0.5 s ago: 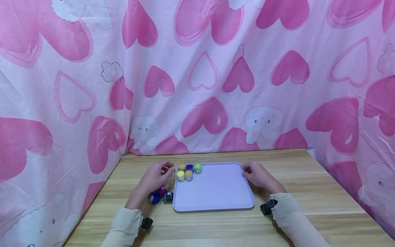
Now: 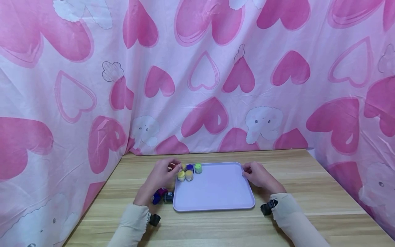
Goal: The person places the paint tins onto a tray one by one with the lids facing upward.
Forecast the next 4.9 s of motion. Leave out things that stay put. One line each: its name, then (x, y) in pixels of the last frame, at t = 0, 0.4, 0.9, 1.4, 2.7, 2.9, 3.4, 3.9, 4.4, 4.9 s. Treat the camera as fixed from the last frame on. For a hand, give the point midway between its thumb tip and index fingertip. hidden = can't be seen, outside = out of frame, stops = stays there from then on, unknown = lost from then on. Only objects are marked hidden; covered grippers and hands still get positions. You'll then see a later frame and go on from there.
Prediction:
red paint tin: (172, 167) (177, 167) (191, 168) (195, 168) (197, 175) stops
left hand: (181, 167) (187, 167) (194, 169) (198, 169) (200, 177) (200, 177) (197, 173) (188, 175) (173, 177) (161, 180)

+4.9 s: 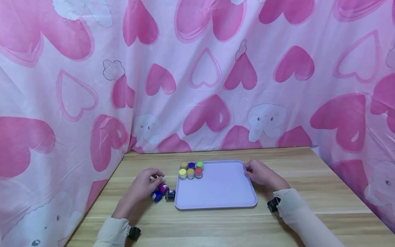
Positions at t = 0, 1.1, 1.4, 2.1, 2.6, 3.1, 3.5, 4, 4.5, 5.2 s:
yellow paint tin: hidden (150, 182) (150, 181) (165, 174) (178, 177) (183, 179) stops
left hand: (162, 179) (158, 185) (158, 182) (170, 174) (183, 176) (185, 180) (184, 183) (182, 184) (177, 181) (164, 182)

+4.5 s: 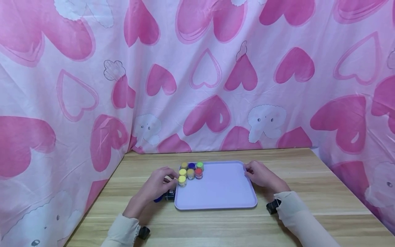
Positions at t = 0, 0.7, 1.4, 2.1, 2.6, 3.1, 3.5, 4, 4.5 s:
purple paint tin: (164, 189) (164, 189) (166, 187) (168, 186) (169, 182) (176, 175) (181, 174) (188, 176) (190, 179)
left hand: (177, 182) (164, 183) (166, 189) (168, 189) (169, 184) (177, 177) (183, 177) (191, 177) (193, 183)

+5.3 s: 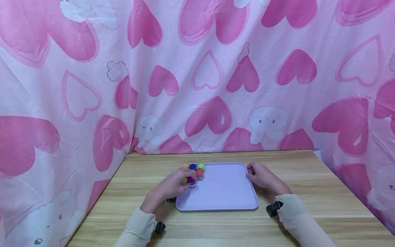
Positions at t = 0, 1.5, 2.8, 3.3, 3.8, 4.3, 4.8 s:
black paint tin: (172, 200) (172, 196) (187, 182) (195, 178) (199, 179) stops
left hand: (194, 185) (174, 197) (189, 185) (198, 181) (202, 181) (203, 184) (201, 179)

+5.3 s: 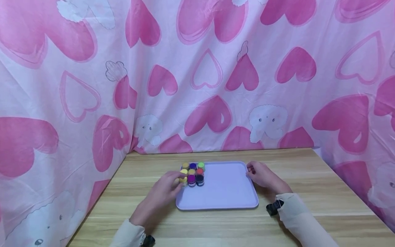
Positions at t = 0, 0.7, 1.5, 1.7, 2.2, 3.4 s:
blue paint tin: (157, 195) (157, 195) (156, 196) (157, 192) (163, 186) (182, 184)
left hand: (185, 183) (167, 189) (164, 195) (164, 194) (171, 188) (191, 188)

